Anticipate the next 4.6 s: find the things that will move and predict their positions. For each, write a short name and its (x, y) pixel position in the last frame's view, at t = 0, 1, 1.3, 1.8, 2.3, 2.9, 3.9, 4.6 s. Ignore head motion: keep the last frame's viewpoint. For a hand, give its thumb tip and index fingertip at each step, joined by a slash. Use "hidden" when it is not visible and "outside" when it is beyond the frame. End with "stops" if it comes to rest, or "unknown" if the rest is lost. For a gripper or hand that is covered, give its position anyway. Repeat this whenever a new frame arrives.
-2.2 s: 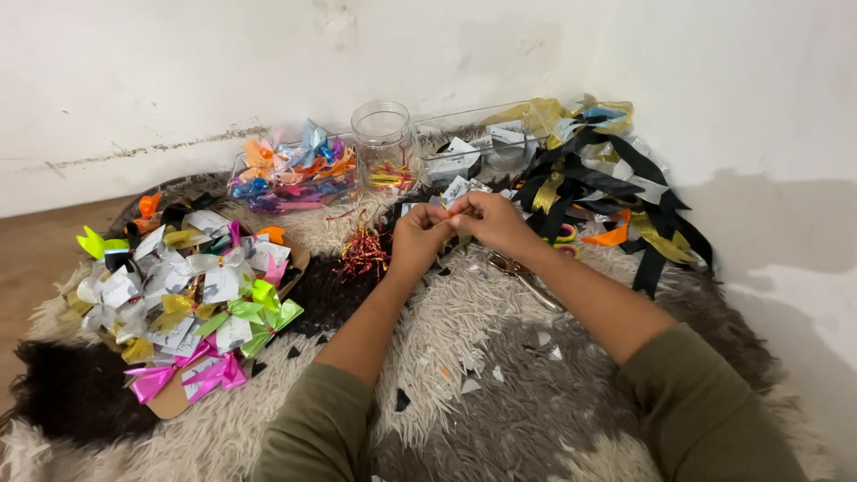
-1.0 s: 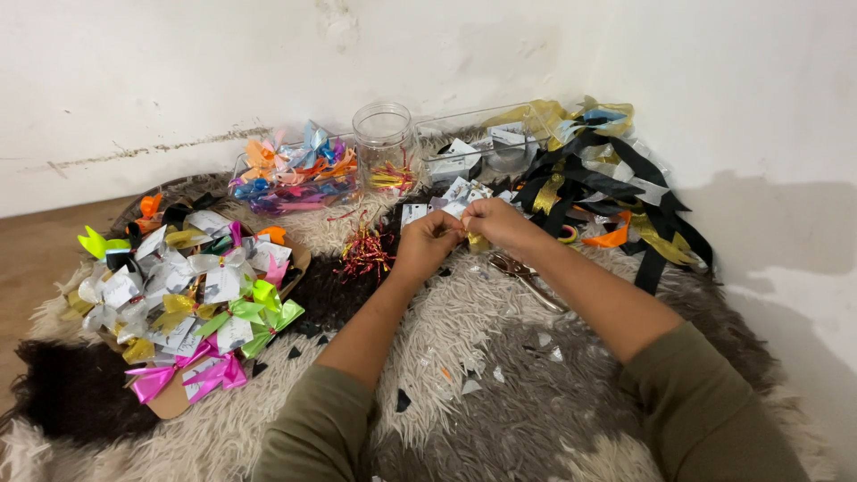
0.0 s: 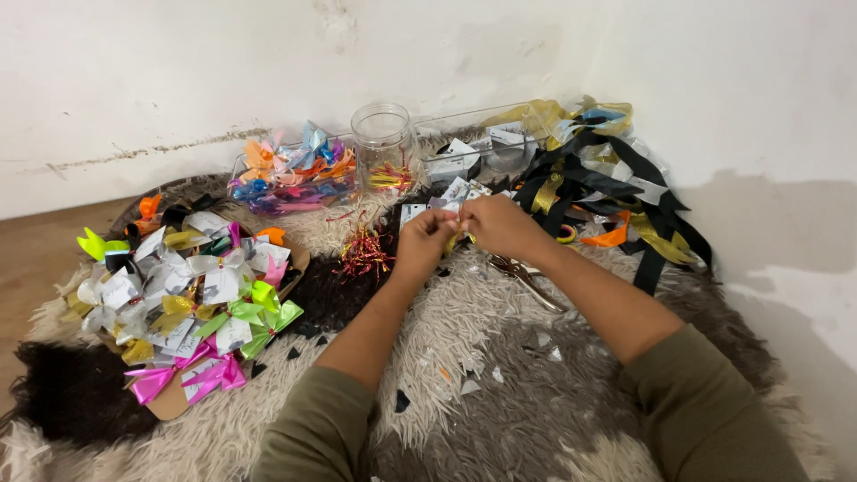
gold ribbon bow: (459, 238) (451, 225) (450, 225) (448, 222) (450, 224) (444, 218) (440, 221) (444, 226)
right hand: (463, 228)/(467, 230) (469, 220)/(468, 226) (466, 224)/(466, 229) (462, 225)/(466, 222) (468, 221)/(464, 214) (462, 212)/(454, 209) (452, 220)/(451, 212) (454, 228)/(453, 219)

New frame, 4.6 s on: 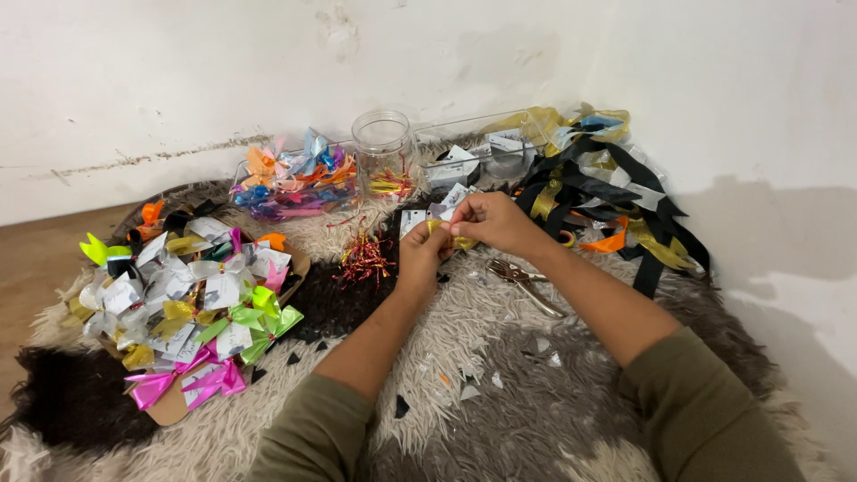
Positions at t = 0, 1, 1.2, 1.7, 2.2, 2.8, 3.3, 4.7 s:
gold ribbon bow: (443, 230) (479, 176) (479, 180) (459, 198) (441, 213) (443, 214) (444, 218) (425, 227)
white paper tag: hidden (456, 222) (459, 224) (460, 221) (459, 233) (458, 236) (460, 238) (449, 245)
left hand: (448, 225)/(449, 228) (451, 232)/(450, 214) (463, 234)/(440, 211) (455, 233)/(439, 209) (450, 225)/(445, 234) (454, 225)/(451, 230) (452, 228)/(453, 231) (447, 224)/(445, 223)
right hand: (453, 232)/(452, 223) (495, 178)/(494, 170) (493, 180)/(494, 174) (476, 198)/(474, 189) (460, 212)/(454, 207) (463, 209)/(457, 206) (465, 211)/(457, 208) (450, 209)/(436, 211)

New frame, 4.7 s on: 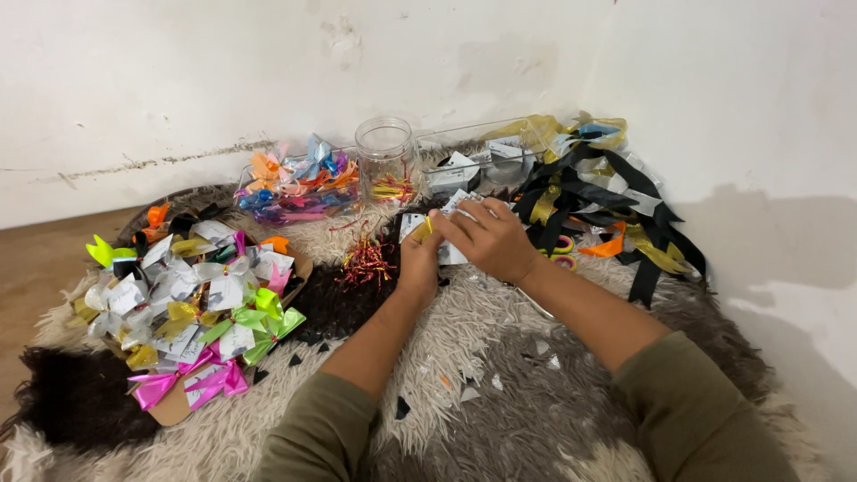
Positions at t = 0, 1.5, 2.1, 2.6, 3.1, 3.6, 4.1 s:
gold ribbon bow: (424, 230) (431, 203) (393, 191) (285, 196) (231, 236) (226, 206) hidden
white paper tag: (449, 248) (453, 221) (415, 206) (297, 220) (244, 248) (235, 225) hidden
left hand: (446, 227)/(444, 226) (440, 218)/(435, 217) (397, 205)/(387, 198) (267, 211)/(269, 199) (195, 224)/(186, 210) (206, 214)/(206, 208) (287, 229)/(286, 227)
right hand: (450, 212)/(436, 215) (467, 208)/(467, 177) (464, 216)/(457, 197) (463, 222)/(451, 210) (461, 226)/(453, 212) (460, 226)/(448, 218) (455, 230)/(447, 224)

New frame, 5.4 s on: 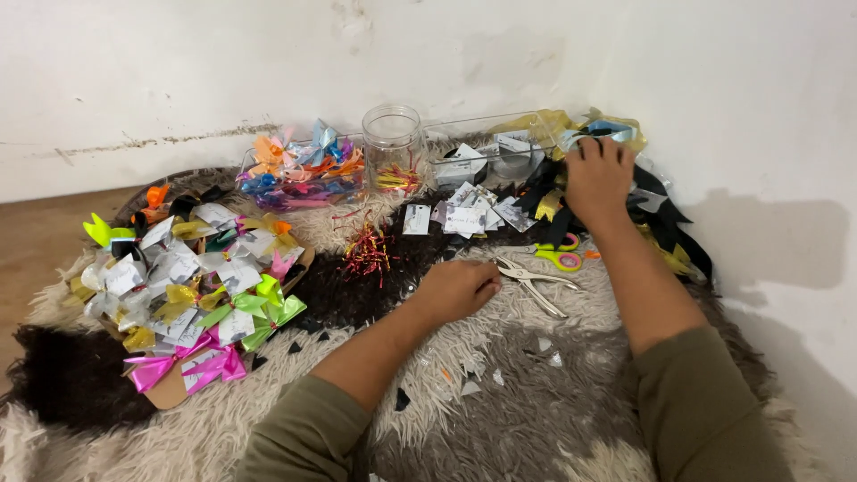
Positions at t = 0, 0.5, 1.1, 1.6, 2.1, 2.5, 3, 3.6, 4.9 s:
black ribbon strip: (599, 135) (622, 97) (523, 287) (458, 199) (448, 214) (481, 168) (472, 176) (453, 207) (433, 205)
left hand: (492, 287)/(492, 281) (491, 284)/(490, 281) (498, 267)/(477, 224) (481, 243)/(474, 220) (443, 232)/(448, 216) (445, 231)/(449, 222) (452, 236)/(456, 239) (458, 235)/(463, 234) (451, 234)/(453, 228)
right hand: (570, 158)/(571, 156) (648, 110)/(642, 98) (462, 270)/(459, 276) (470, 210)/(453, 176) (462, 237)/(454, 199) (500, 173)/(503, 167) (492, 188)/(496, 175) (458, 238)/(466, 200) (462, 237)/(457, 211)

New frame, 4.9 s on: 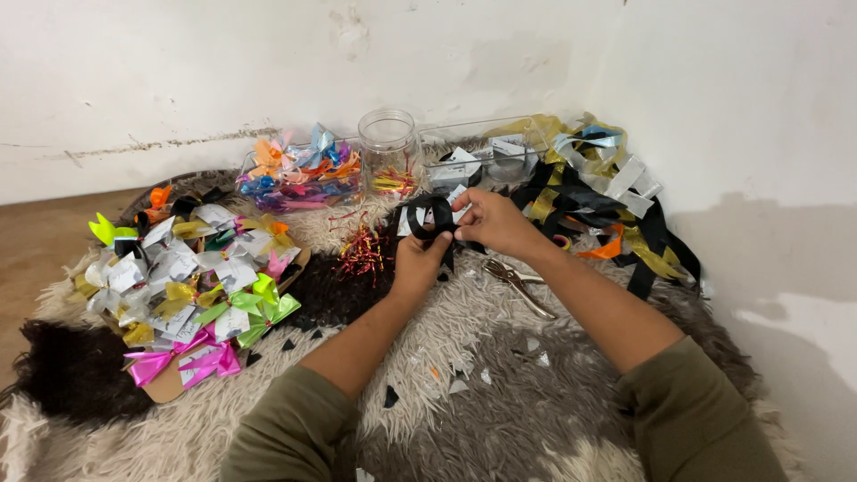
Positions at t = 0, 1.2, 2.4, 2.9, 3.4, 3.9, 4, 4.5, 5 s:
black ribbon strip: (431, 208) (453, 222) (473, 178) (431, 222) (447, 192) (486, 193) (484, 196) (481, 176) (459, 225)
left hand: (448, 236)/(450, 230) (462, 247)/(463, 248) (448, 243)/(438, 241) (444, 234)/(445, 232) (440, 236)/(444, 227) (422, 233)/(430, 227) (423, 232)/(430, 228) (413, 231)/(427, 215) (427, 234)/(444, 227)
right hand: (459, 239)/(454, 214) (460, 208)/(460, 201) (505, 178)/(506, 175) (466, 214)/(467, 211) (480, 184)/(480, 182) (548, 168)/(548, 166) (538, 170)/(535, 168) (536, 147)/(537, 145) (467, 261)/(449, 192)

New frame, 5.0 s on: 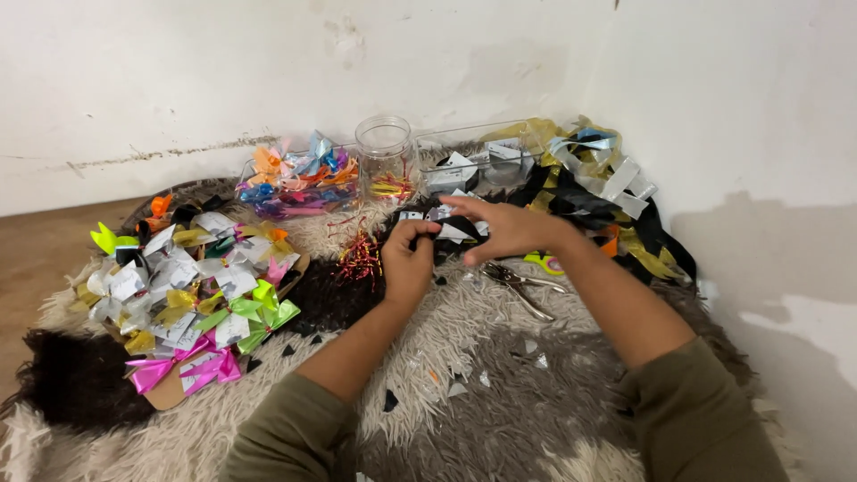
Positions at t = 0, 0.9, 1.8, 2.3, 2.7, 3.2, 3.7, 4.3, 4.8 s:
black ribbon strip: (455, 230) (442, 188) (460, 225) (451, 211) (433, 221) (429, 217) (447, 202) (457, 207) (454, 196)
left hand: (423, 240)/(441, 233) (419, 222)/(433, 212) (459, 245)/(448, 220) (433, 228)/(424, 229) (437, 233)/(438, 234) (419, 218)/(426, 225) (442, 230)/(433, 227) (446, 236)/(447, 228) (429, 232)/(437, 212)
right hand: (463, 265)/(444, 198) (454, 207)/(445, 187) (481, 223)/(479, 217) (484, 216)/(487, 203) (443, 241)/(446, 235) (447, 233)/(444, 215) (464, 210)/(466, 205) (482, 204)/(493, 195) (469, 209)/(471, 197)

